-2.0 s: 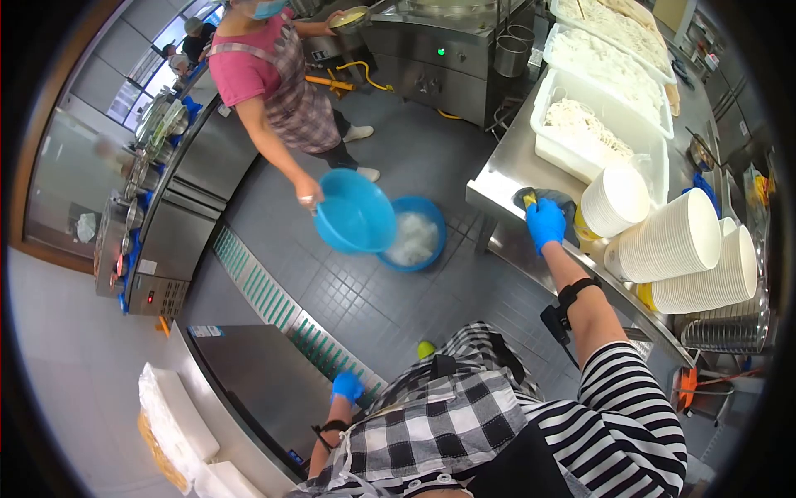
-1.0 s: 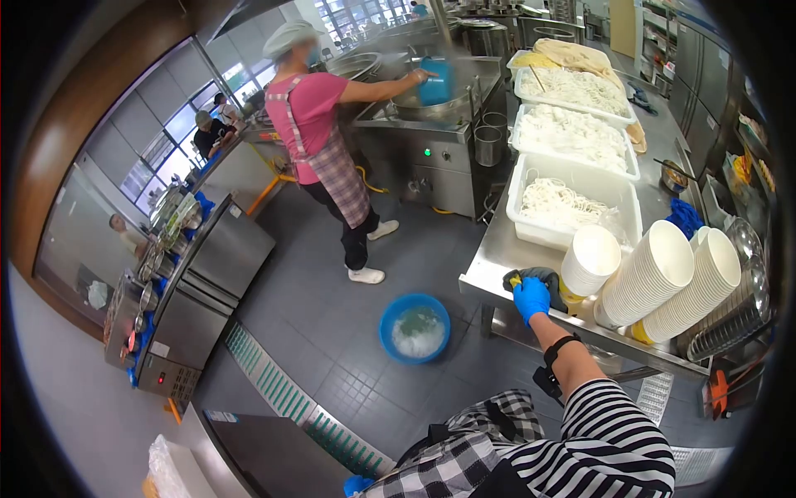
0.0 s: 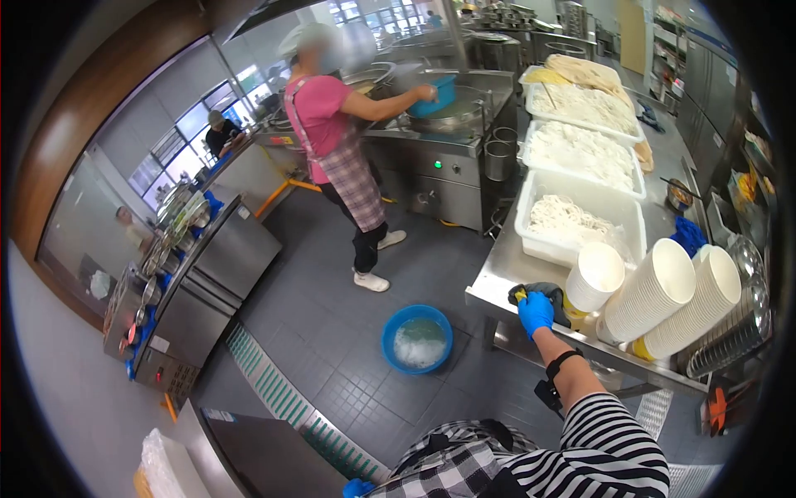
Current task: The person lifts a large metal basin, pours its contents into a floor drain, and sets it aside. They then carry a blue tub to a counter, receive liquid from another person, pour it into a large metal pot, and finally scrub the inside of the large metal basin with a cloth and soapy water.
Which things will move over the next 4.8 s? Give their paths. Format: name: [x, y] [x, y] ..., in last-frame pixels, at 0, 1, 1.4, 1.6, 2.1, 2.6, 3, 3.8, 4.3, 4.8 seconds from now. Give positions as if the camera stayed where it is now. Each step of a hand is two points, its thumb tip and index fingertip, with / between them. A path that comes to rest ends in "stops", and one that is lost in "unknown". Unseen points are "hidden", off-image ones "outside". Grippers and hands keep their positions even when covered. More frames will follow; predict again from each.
blue plastic tub: [417, 340] [417, 340] [417, 340] [417, 340] [417, 340] [417, 340] [417, 340] [416, 336] [415, 339] [426, 376]
yellow and grey cloth: [537, 298] [535, 298] [536, 296] [537, 295] [539, 293] [388, 384] [376, 377] [387, 372] [383, 377] [358, 388]
left hand: [367, 479]/[359, 484] [373, 489]/[363, 492] [367, 487]/[357, 490] [370, 487]/[359, 489] [363, 471]/[363, 470] [374, 382]/[393, 384] [365, 373]/[376, 375] [386, 367]/[385, 361] [385, 367]/[385, 361] [371, 381]/[375, 374]

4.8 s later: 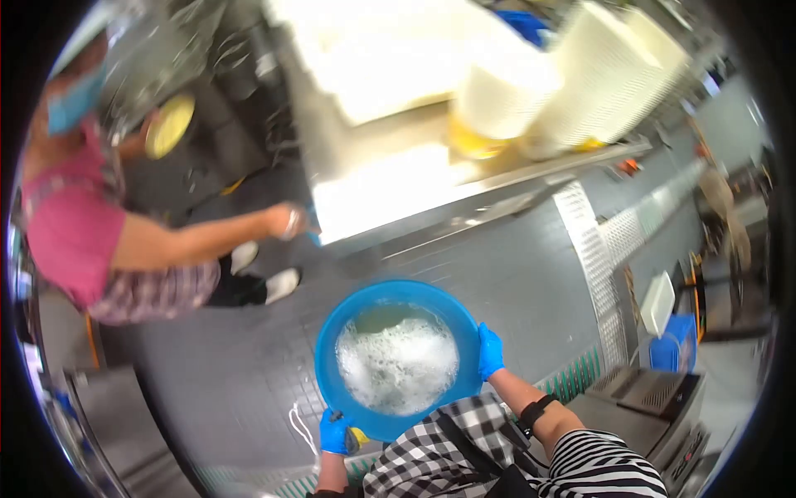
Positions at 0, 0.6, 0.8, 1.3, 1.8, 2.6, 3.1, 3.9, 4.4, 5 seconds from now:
blue plastic tub: [398, 360] [646, 316] [683, 280] [703, 199] [674, 115] [587, 23] outside outside outside outside
yellow and grey cloth: [354, 438] [554, 361] [618, 301] [659, 194] [652, 114] [581, 23] outside outside outside outside
left hand: [354, 419]/[346, 408] [569, 330]/[565, 315] [629, 276]/[624, 262] [667, 179]/[657, 174] [652, 101]/[646, 98] [576, 12]/[568, 10] outside outside outside outside
right hand: [482, 329]/[476, 335] [669, 337]/[656, 341] [695, 315]/[685, 316] [715, 250]/[709, 246] [694, 146]/[688, 143] [608, 34]/[602, 33] outside outside outside outside

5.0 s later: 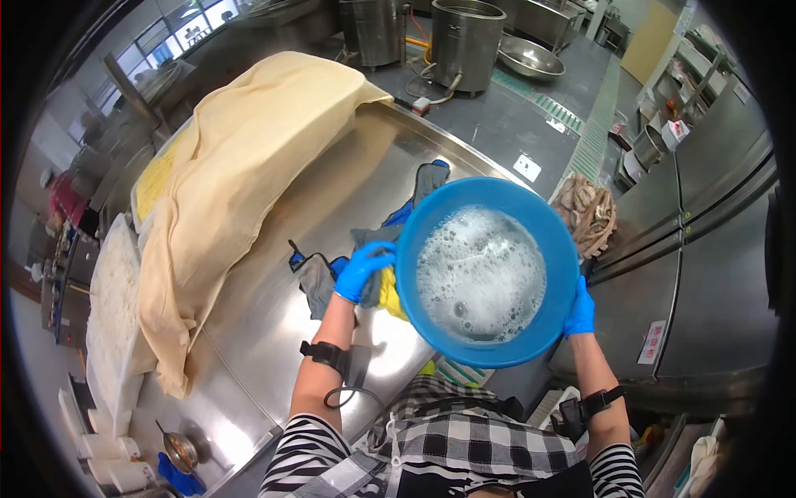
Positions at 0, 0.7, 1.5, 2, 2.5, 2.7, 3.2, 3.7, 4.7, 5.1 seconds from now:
blue plastic tub: [488, 273] [493, 271] [554, 189] [565, 111] [565, 81] [565, 71] [562, 52] stops
yellow and grey cloth: [387, 289] [381, 272] [466, 226] [512, 128] [531, 76] [535, 64] [537, 42] [539, 42] [536, 40] [543, 44]
grey and blue cloth: [404, 209] [353, 296] [428, 200] [480, 143] [510, 89] [516, 74] [525, 53] [528, 49] [530, 46] [537, 50]
left hand: [393, 264]/[394, 248] [382, 246]/[395, 243] [465, 194]/[462, 186] [505, 102]/[503, 104] [528, 62]/[525, 65] [530, 53]/[529, 55] [535, 35]/[535, 38] [538, 37]/[538, 39] stops
right hand: [580, 277]/[567, 275] [578, 276]/[566, 272] [599, 163]/[592, 174] [599, 101]/[595, 107] [594, 83]/[590, 87] [590, 74]/[588, 78] [588, 60]/[584, 63] [584, 59]/[582, 62] [576, 59]/[575, 63] [577, 52]/[576, 56]

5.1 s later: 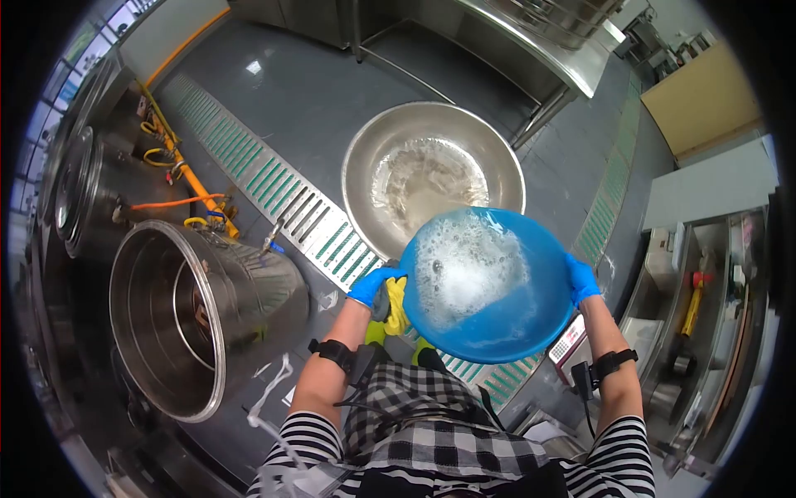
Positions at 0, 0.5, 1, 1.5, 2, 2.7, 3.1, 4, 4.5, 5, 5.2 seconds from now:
blue plastic tub: [488, 285] [501, 272] [447, 296] [327, 421] [269, 426] [278, 427] [266, 433] [287, 147] [493, 117] [511, 141] [501, 153]
yellow and grey cloth: [394, 305] [406, 300] [349, 359] [289, 492] outside outside outside hidden [481, 53] [528, 147] [528, 147]
grey and blue cloth: [381, 304] [394, 306] [338, 377] outside outside outside hidden hidden [477, 5] [520, 118] [520, 118]
left hand: [401, 270]/[409, 270] [414, 276]/[420, 269] [332, 361]/[340, 351] outside outside outside unknown
right hand: [567, 254]/[558, 261] [581, 237]/[570, 242] [553, 194]/[536, 200] [380, 198]/[365, 214] [298, 273]/[304, 281] [340, 297]/[347, 300] [359, 322]/[363, 323] [432, 127]/[397, 131] [549, 139]/[541, 125] [554, 158]/[550, 147] [548, 163]/[541, 153]

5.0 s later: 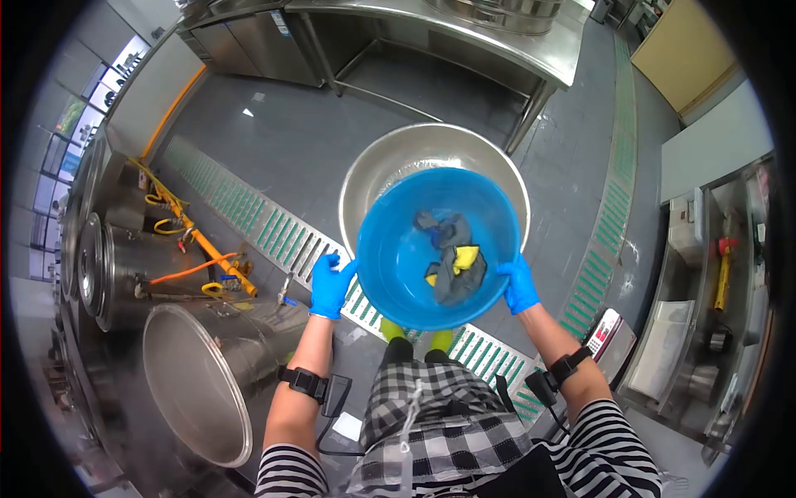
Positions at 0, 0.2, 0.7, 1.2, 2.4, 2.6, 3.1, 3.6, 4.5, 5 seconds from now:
blue plastic tub: [438, 249] [432, 260] [400, 206] [418, 205] [418, 216] [418, 215] [417, 218] [448, 211] [454, 221] [429, 217]
yellow and grey cloth: [460, 264] [460, 264] [460, 264] [412, 225] [415, 224] [408, 228] [413, 230] [422, 232] [428, 235] [438, 228]
grey and blue cloth: [443, 230] [443, 230] [443, 230] [415, 211] [412, 227] [404, 235] [414, 234] [418, 229] [424, 240] [442, 233]
left hand: [359, 264]/[337, 253] [371, 261]/[360, 257] [373, 221]/[371, 210] [392, 213]/[392, 207] [395, 230]/[394, 230] [396, 229]/[395, 228] [392, 224]/[391, 223] [410, 225]/[398, 219] [422, 219]/[422, 218] [402, 216]/[407, 207]
right hand: [500, 268]/[501, 246] [498, 268]/[496, 246] [465, 257]/[474, 250] [424, 221]/[429, 207] [424, 226]/[428, 211] [399, 235]/[407, 225] [436, 233]/[437, 225] [425, 238]/[431, 230] [427, 251]/[426, 234] [468, 229]/[468, 225]

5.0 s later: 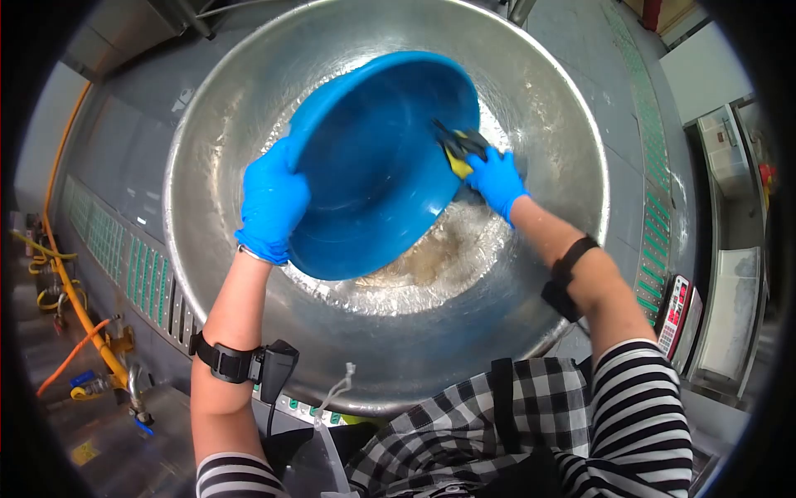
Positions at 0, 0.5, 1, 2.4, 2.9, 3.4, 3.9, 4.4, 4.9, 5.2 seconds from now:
blue plastic tub: [379, 166] [348, 165] [369, 228] [118, 290] [157, 253] stops
yellow and grey cloth: [460, 149] [435, 210] [339, 122] [406, 169] [251, 284] [521, 312] [204, 296] [432, 403] [383, 405] [565, 287]
grey and blue cloth: [478, 181] [452, 245] [339, 167] [425, 244] [278, 322] [546, 289] [201, 326] [444, 384] [406, 389] [593, 266]
large metal basin: [387, 203] [387, 203] [387, 203] [387, 203] [363, 217] [383, 229] [375, 243] [373, 254] [403, 267] [410, 282]
left hand: [291, 172]/[303, 144] [256, 170]/[264, 143] [318, 169]/[329, 148] [138, 366]/[134, 361] [206, 308]/[233, 302] [240, 321]/[261, 317] [214, 358]/[254, 342] [203, 348]/[241, 336] [343, 419]/[362, 408] [320, 411]/[340, 401]
right hand: [475, 183]/[472, 175] [456, 221]/[440, 207] [371, 123]/[340, 101] [412, 213]/[399, 188] [270, 307]/[251, 285] [531, 342]/[511, 339] [219, 352]/[201, 328] [463, 428]/[440, 429] [416, 428]/[405, 405] [559, 324]/[557, 312]

